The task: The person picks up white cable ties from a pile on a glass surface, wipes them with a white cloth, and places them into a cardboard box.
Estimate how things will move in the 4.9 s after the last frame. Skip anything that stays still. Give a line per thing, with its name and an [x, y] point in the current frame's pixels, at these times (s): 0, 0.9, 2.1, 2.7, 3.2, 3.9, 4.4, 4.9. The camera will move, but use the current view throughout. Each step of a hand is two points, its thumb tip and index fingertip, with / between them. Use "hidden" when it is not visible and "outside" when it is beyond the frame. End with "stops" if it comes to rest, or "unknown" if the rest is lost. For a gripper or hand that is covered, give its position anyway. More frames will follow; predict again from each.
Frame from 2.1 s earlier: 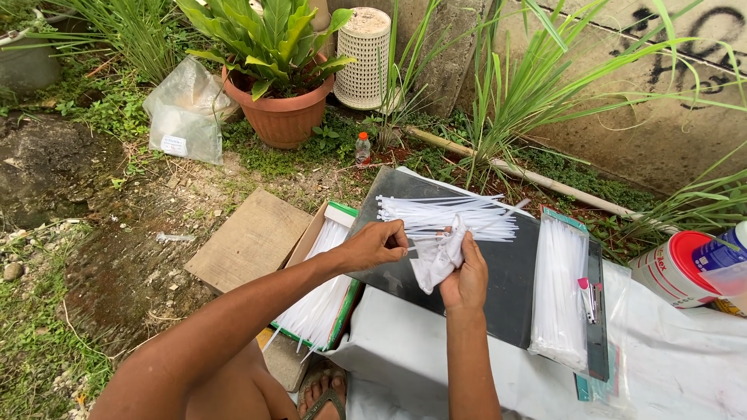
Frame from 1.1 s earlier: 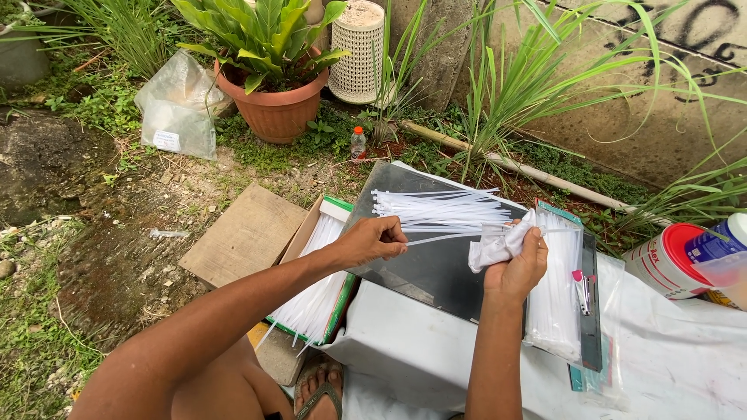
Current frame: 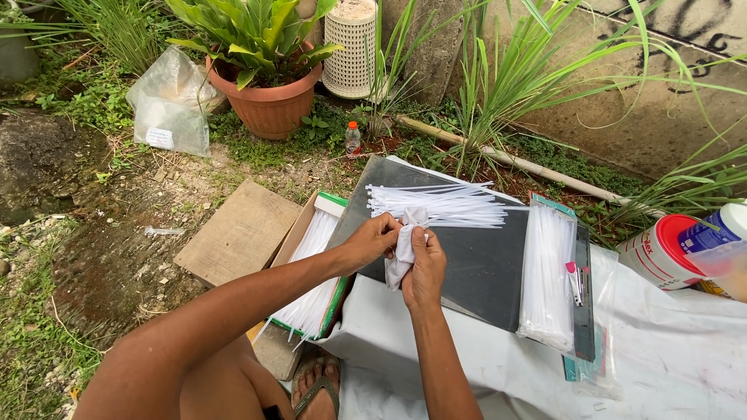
white cloth: [404, 245] [407, 249] [402, 250] [542, 255] [399, 241] [429, 243] [520, 259] [392, 246]
white cable tie: [461, 213] [495, 200] [489, 217] [443, 204] [451, 201] [500, 224] [454, 191] [478, 202]
left hand: [405, 230]/[404, 235] [408, 231]/[400, 242] [404, 245]/[399, 240] [373, 225]/[370, 223] [406, 234]/[401, 235] [399, 242]/[396, 238] [381, 223]/[379, 220] [399, 227]/[397, 221]
right hand: [418, 229]/[413, 231] [417, 228]/[412, 229] [421, 228]/[414, 230] [584, 252]/[570, 237] [411, 231]/[407, 226] [442, 220]/[434, 224] [557, 258]/[540, 249] [411, 230]/[403, 227]

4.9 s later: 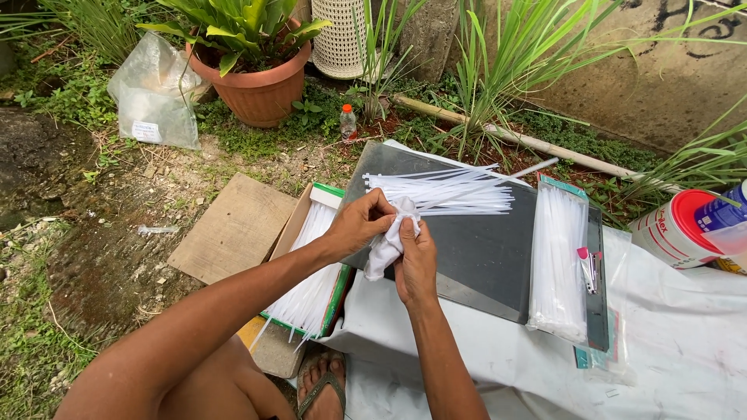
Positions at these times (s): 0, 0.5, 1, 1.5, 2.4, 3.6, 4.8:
white cloth: [390, 239] [394, 241] [445, 234] [482, 236] [412, 247] [448, 252] [439, 245]
white cable tie: [479, 189] [463, 187] [468, 215] [432, 187] [483, 189] [436, 212] hidden
left hand: [396, 219]/[393, 213] [391, 231]/[389, 229] [376, 228]/[373, 226] [362, 203]/[362, 207] [398, 234]/[393, 235] [361, 212]/[356, 210] [371, 220]/[373, 212]
right hand: [409, 221]/[401, 218] [402, 222]/[401, 216] [469, 211]/[462, 206] [518, 223]/[503, 211] [424, 217]/[412, 213] [409, 253]/[412, 234] [392, 241]/[389, 229]

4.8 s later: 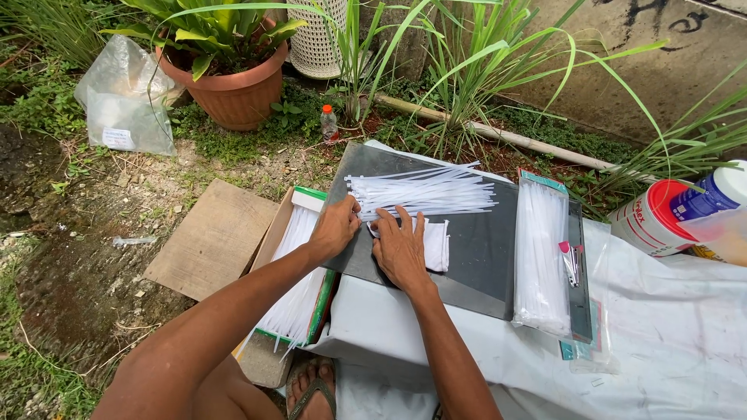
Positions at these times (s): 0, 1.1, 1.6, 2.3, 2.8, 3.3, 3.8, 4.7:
white cloth: [425, 244] [426, 239] [428, 240] [429, 242] [431, 241] [417, 241] [418, 222] [404, 229]
white cable tie: hidden hidden hidden [247, 261] [256, 218] [323, 204] [385, 241] [399, 248]
left hand: [356, 221]/[357, 214] [289, 224]/[284, 225] [288, 274]/[287, 273] [253, 254]/[254, 253] [226, 232]/[222, 231] [298, 255]/[303, 251] [357, 287]/[363, 286] [389, 292]/[389, 294]
right hand: [377, 242]/[375, 230] [398, 242]/[414, 214] [397, 247]/[413, 222] [398, 247]/[410, 226] [410, 242]/[409, 235] [423, 228]/[422, 230] [432, 224]/[432, 223] [416, 212]/[403, 208]

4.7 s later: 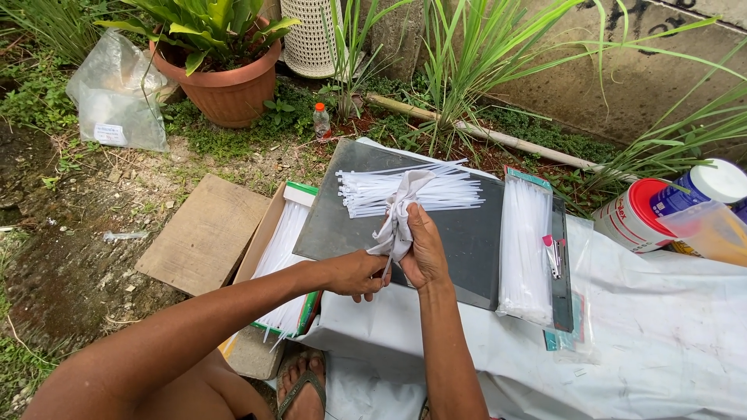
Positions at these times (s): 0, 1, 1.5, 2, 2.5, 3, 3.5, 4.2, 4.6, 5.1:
white cloth: [398, 219] [390, 224] [384, 222] [380, 226] [388, 226] [385, 220] [385, 246] [384, 250] [394, 250] [386, 247]
white cable tie: [393, 239] [392, 239] [401, 248] [411, 254] [403, 252] [402, 254] [412, 271] [403, 289] [412, 287] [401, 287]
left hand: [383, 283]/[383, 285] [368, 190]/[374, 197] [368, 208]/[369, 201] [375, 207]/[366, 193] [377, 212]/[371, 208] [369, 206]/[369, 202] [378, 216]/[375, 212] [380, 215]/[374, 212] [382, 222]/[381, 219] [377, 218]/[373, 215]
right hand: [410, 203]/[397, 199] [385, 217]/[388, 218] [383, 214]/[391, 183] [380, 219]/[374, 184] [394, 210]/[401, 191] [374, 227]/[385, 211] [388, 218]/[381, 221] [397, 219]/[388, 225] [380, 227]/[387, 234] [380, 221]/[381, 228]

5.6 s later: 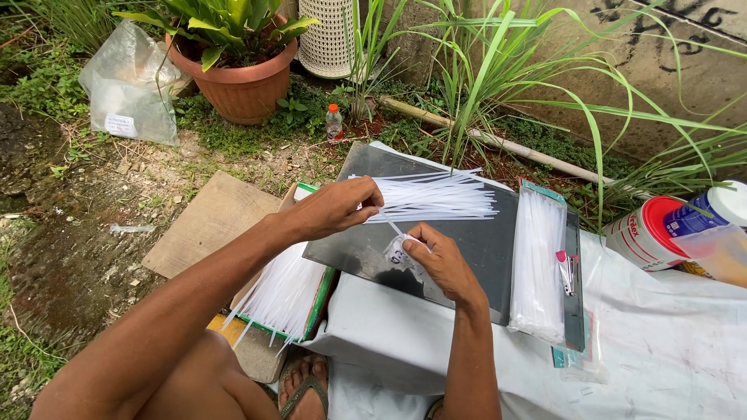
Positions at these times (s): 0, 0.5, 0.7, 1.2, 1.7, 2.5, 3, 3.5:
white cloth: [404, 253] [503, 252] [520, 236] [404, 239] [486, 226] [420, 225] [413, 229] [496, 226]
white cable tie: [420, 259] [388, 160] [397, 122] [536, 167] [480, 219] [442, 171] [491, 198] [428, 180]
left hand: [377, 213]/[372, 206] [311, 154]/[307, 148] [321, 151]/[319, 145] [409, 224]/[406, 220] [393, 228]/[389, 226] [398, 215]/[395, 209] [399, 229]/[397, 227] [366, 210]/[365, 210]
right hand: [402, 243]/[407, 252] [521, 228]/[513, 230] [561, 223]/[535, 204] [427, 209]/[424, 207] [522, 214]/[512, 199] [454, 213]/[433, 197] [436, 212]/[431, 203] [530, 218]/[525, 206]

